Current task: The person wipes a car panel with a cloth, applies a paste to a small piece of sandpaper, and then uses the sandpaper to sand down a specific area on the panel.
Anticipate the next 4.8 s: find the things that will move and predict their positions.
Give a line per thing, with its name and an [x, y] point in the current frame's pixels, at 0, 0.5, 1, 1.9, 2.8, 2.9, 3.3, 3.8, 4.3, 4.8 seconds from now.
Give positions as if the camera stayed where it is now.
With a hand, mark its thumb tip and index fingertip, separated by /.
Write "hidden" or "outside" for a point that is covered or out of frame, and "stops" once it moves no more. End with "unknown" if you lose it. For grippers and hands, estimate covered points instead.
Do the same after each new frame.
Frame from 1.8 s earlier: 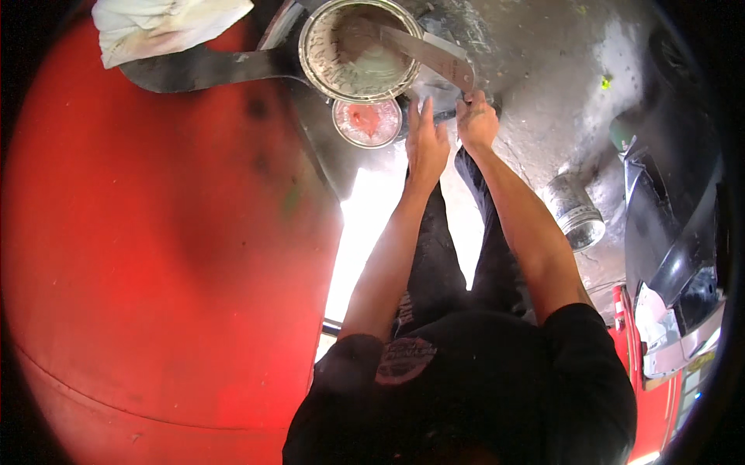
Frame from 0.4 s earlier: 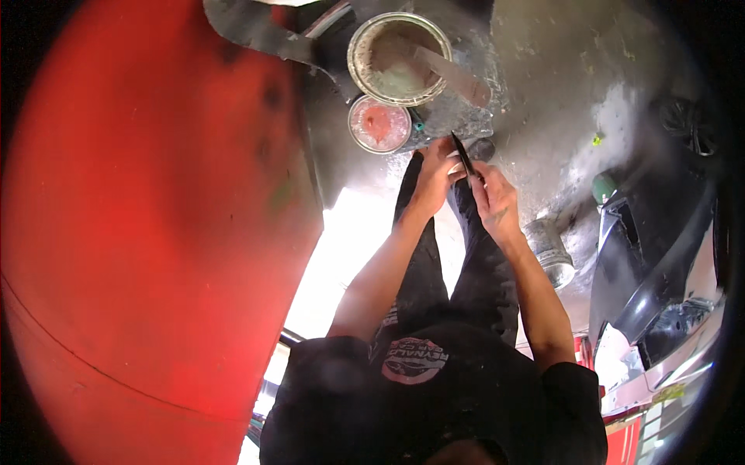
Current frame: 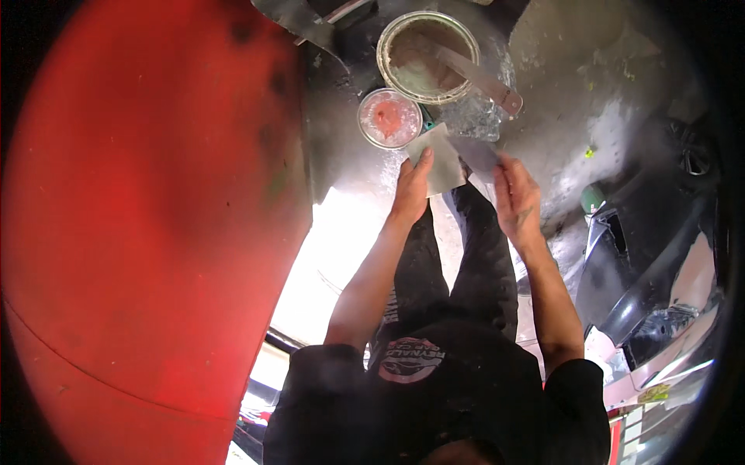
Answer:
large square metal putty spreader: [438, 158] [403, 172] [421, 184] [387, 188] [374, 162] [373, 153] [369, 144] [361, 146] [366, 140] [361, 138]
smaller metal putty spreader: [476, 157] [462, 138] [440, 139] [401, 154] [380, 123] [375, 112] [375, 104] [374, 109] [377, 99] [369, 94]
long flat metal stirring blade: [475, 77] [475, 77] [475, 77] [467, 69] [533, 86] [542, 96] [495, 153] [464, 195] [480, 196] [480, 185]
left hand: [425, 150]/[433, 146] [384, 164]/[395, 146] [397, 178]/[409, 162] [370, 179]/[376, 169] [344, 154]/[352, 145] [342, 145]/[352, 135] [336, 133]/[350, 122] [331, 140]/[351, 124] [334, 133]/[357, 118] [327, 133]/[352, 114]
right hand: [496, 172]/[495, 153] [479, 154]/[481, 137] [455, 169]/[456, 153] [467, 69]/[463, 70] [608, 125]/[592, 118] [634, 149]/[615, 139] [591, 184]/[567, 160] [541, 268]/[527, 226] [560, 289]/[555, 236] [553, 252]/[547, 211]

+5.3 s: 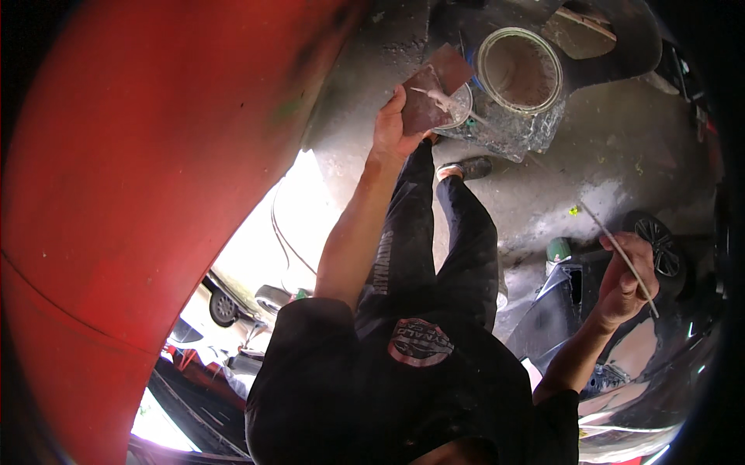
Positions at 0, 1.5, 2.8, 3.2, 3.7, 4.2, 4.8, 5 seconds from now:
large square metal putty spreader: [424, 100] [415, 145] [436, 146] [579, 255] [627, 395] [602, 424] [563, 422] [544, 435]
smaller metal putty spreader: [449, 69] [443, 106] [514, 170] [616, 321] [606, 432] [575, 438] [534, 444] [508, 441]
long flat metal stirring blade: [561, 186] [562, 90] stops
left hand: [396, 83]/[424, 77] [392, 131]/[413, 125] [414, 132]/[432, 116] [589, 240]/[600, 211] [644, 399]/[655, 382] [615, 427]/[617, 419] [580, 427]/[581, 417] [556, 440]/[555, 433]
right hand: [627, 285]/[624, 249] [452, 117]/[446, 106] [521, 179]/[516, 160] [594, 336]/[606, 339] [573, 432]/[591, 441] [547, 439]/[566, 442] [511, 442]/[527, 451] [493, 438]/[508, 443]

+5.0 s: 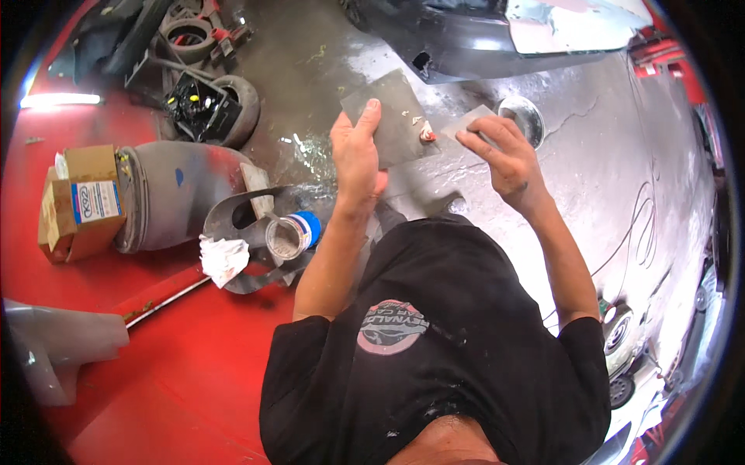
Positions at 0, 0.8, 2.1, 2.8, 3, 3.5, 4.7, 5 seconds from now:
large square metal putty spreader: [391, 117] [529, 113] [551, 58] [563, 58] [564, 53] [561, 61] [556, 56] [561, 62]
smaller metal putty spreader: [470, 126] [564, 136] [587, 88] [586, 96] [595, 88] [593, 89] [584, 97] [580, 87]
left hand: [374, 100]/[386, 95] [524, 91]/[526, 90] [553, 46]/[556, 49] [566, 47]/[568, 49] [562, 39]/[564, 41] [564, 48]/[568, 53] [556, 43]/[558, 46] [556, 44]/[560, 54]
right hand: [487, 150]/[460, 134] [570, 166]/[571, 140] [584, 114]/[581, 85] [582, 124]/[583, 92] [594, 117]/[595, 89] [592, 117]/[590, 88] [584, 123]/[581, 93] [577, 111]/[575, 84]

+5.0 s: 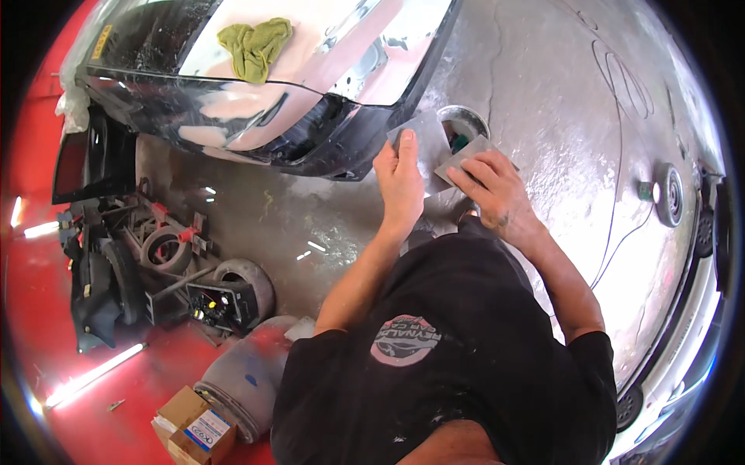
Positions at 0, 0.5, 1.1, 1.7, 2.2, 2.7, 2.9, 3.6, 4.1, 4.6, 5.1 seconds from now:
large square metal putty spreader: [426, 149] [426, 153] [415, 140] [433, 156] [424, 159] [422, 159] [408, 153] [414, 164] [414, 161] [422, 150] [456, 120]
smaller metal putty spreader: [464, 160] [476, 153] [480, 159] [466, 148] [462, 161] [455, 165] [457, 172] [446, 164] [443, 160] [456, 152] [495, 119]
left hand: [405, 134]/[418, 135] [413, 135]/[420, 130] [396, 126]/[407, 122] [419, 137]/[428, 136] [406, 141]/[413, 134] [406, 143]/[420, 144] [384, 141]/[398, 138] [399, 149]/[415, 151] [399, 148]/[408, 141] [408, 134]/[420, 131] [446, 107]/[450, 102]
right hand: [479, 194]/[455, 172] [491, 188]/[467, 164] [496, 188]/[471, 166] [487, 179]/[462, 156] [481, 193]/[458, 172] [471, 194]/[447, 173] [476, 203]/[453, 181] [466, 193]/[440, 170] [462, 196]/[438, 173] [471, 182]/[448, 160] [514, 152]/[496, 121]

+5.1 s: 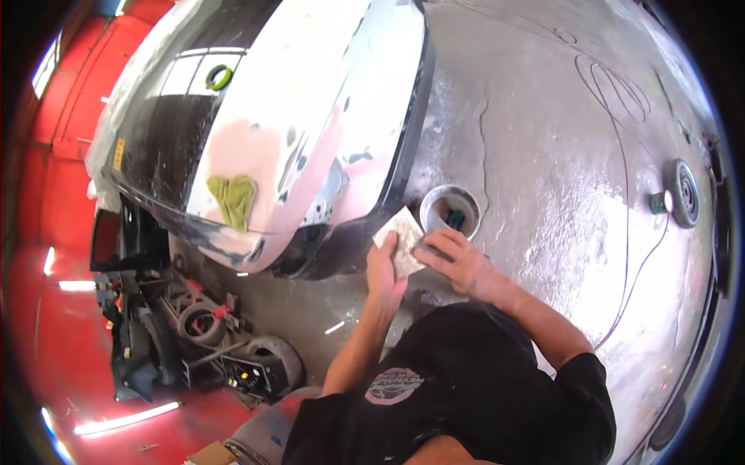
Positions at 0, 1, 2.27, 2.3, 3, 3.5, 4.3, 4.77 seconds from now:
large square metal putty spreader: [403, 242] [435, 187] [490, 33] [488, 29] outside outside [434, 15] [434, 32]
smaller metal putty spreader: [425, 245] [469, 178] [508, 28] [509, 25] [476, 2] outside [429, 19] [504, 36]
left hand: [391, 233]/[397, 224] [419, 175]/[427, 173] [477, 29]/[478, 29] [475, 25]/[477, 26] outside outside [422, 12]/[421, 18] [421, 29]/[422, 33]
right hand: [450, 268]/[422, 251] [497, 197]/[469, 185] [525, 35]/[505, 28] [525, 33]/[505, 26] [489, 7]/[474, 1] outside [435, 22]/[405, 17] [503, 35]/[490, 38]

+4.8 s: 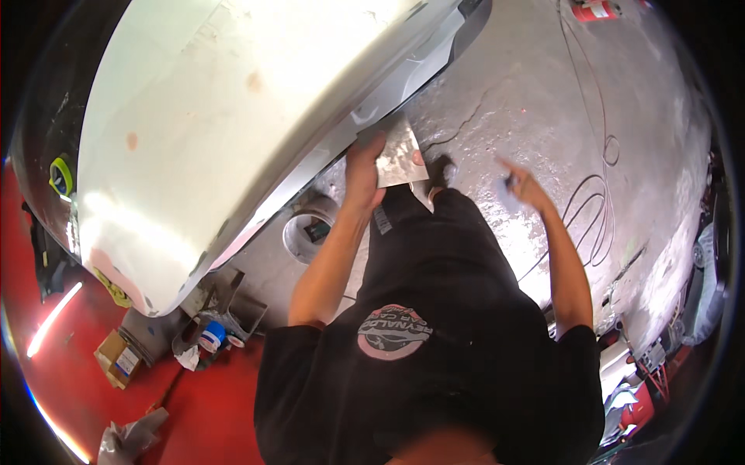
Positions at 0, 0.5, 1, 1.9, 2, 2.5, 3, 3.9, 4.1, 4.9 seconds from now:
large square metal putty spreader: [395, 151] [393, 195] [390, 286] [284, 394] [273, 399] [232, 381] [196, 352] [188, 333] [184, 338] [198, 338]
smaller metal putty spreader: [510, 181] [471, 229] [407, 298] [300, 382] [283, 380] [242, 369] [211, 343] [196, 341] [193, 345] [219, 348]
left hand: [380, 133]/[384, 126] [380, 180]/[390, 171] [371, 285]/[381, 280] [271, 398]/[269, 389] [262, 403]/[262, 395] [222, 388]/[224, 379] [185, 353]/[186, 343] [178, 327]/[183, 322] [176, 333]/[181, 330] [186, 332]/[192, 327]
right hand: [511, 181]/[497, 158] [503, 287]/[478, 270] [431, 296]/[409, 302] [319, 382]/[300, 387] [301, 382]/[285, 387] [255, 372]/[244, 376] [222, 347]/[210, 346] [205, 351]/[192, 345] [203, 354]/[190, 349] [228, 355]/[213, 349]

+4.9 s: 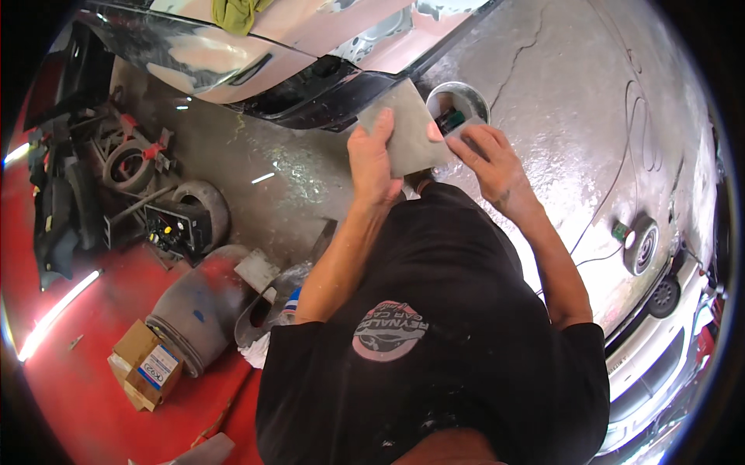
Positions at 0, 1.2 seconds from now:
large square metal putty spreader: [407, 129] [436, 130]
left hand: [384, 108]/[396, 102] [422, 109]/[435, 111]
right hand: [475, 165]/[453, 139] [476, 152]/[456, 123]

